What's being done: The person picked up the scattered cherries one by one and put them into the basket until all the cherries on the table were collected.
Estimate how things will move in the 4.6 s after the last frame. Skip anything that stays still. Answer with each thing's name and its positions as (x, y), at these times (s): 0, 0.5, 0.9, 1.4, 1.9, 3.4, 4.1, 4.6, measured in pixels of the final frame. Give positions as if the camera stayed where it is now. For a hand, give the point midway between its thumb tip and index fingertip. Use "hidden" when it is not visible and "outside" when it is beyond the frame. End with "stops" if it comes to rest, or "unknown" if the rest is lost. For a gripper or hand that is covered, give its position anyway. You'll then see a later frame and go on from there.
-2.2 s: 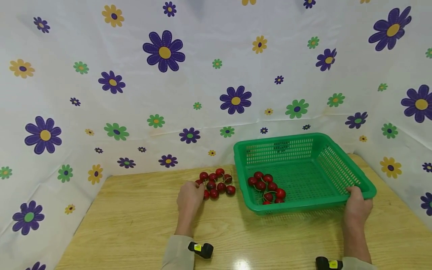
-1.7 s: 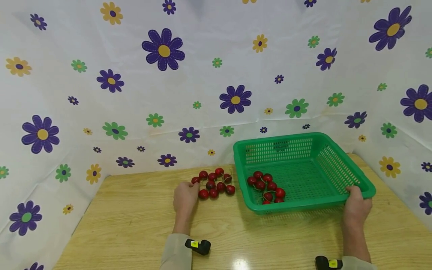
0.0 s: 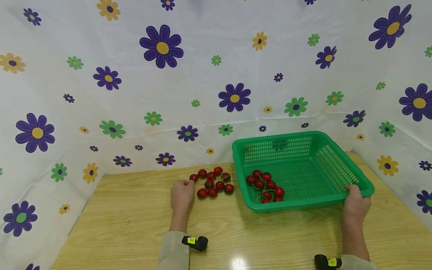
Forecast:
red cherry: (202, 173) (202, 173) (202, 173) (202, 174) (202, 177) (264, 156) (280, 176) (277, 174)
left hand: (187, 183) (187, 182) (188, 180) (188, 180) (189, 179) (249, 155) (265, 178) (263, 177)

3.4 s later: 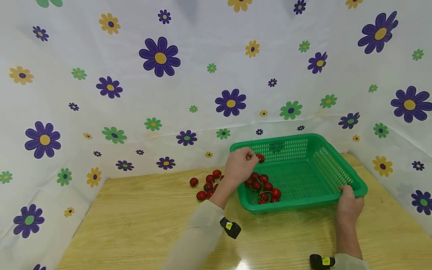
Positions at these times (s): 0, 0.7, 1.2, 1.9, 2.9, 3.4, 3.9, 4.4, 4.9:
red cherry: (260, 158) (277, 178) (275, 176) stops
left hand: (246, 158) (262, 179) (261, 179) (260, 171) (197, 175) (199, 180) (200, 184) (198, 184) (199, 190)

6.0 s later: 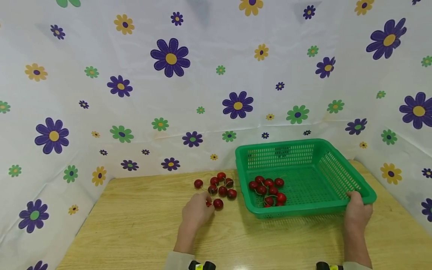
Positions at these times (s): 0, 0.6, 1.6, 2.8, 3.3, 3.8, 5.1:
red cherry: (208, 202) hidden (207, 195) (214, 182) (234, 166) (269, 170) (285, 192)
left hand: (205, 201) (205, 204) (199, 187) (200, 178) (218, 167) (254, 164) (269, 189)

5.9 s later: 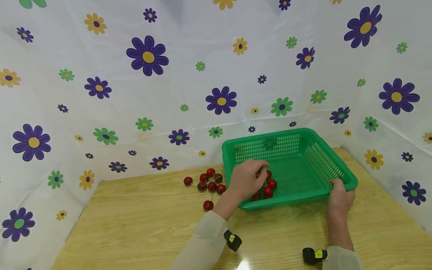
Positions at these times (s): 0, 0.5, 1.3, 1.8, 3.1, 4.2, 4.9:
left hand: (257, 166) (213, 174) (183, 172) (179, 172) (180, 177) (202, 206) (207, 209)

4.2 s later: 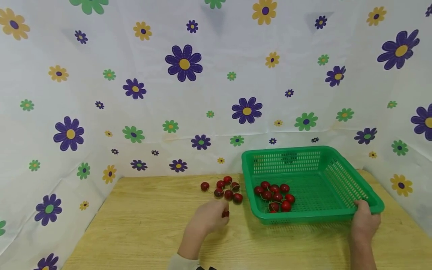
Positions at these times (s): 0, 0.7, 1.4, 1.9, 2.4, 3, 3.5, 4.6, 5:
red cherry: (225, 214) (224, 212) (223, 210) (223, 208) (224, 211) (224, 208) (223, 201) (279, 171) (271, 182)
left hand: (220, 213) (224, 216) (229, 222) (227, 215) (211, 198) (205, 205) (204, 206) (254, 170) (251, 181)

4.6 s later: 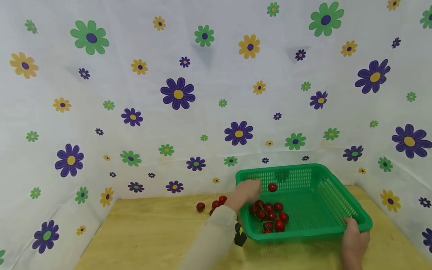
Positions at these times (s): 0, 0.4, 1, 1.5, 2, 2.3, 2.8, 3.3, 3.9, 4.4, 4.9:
red cherry: (273, 187) (265, 198) hidden hidden (254, 193) stops
left hand: (249, 186) (246, 197) (250, 191) (256, 194) (227, 200) (210, 198) (201, 200) (200, 200) (199, 200) (194, 198) (184, 197)

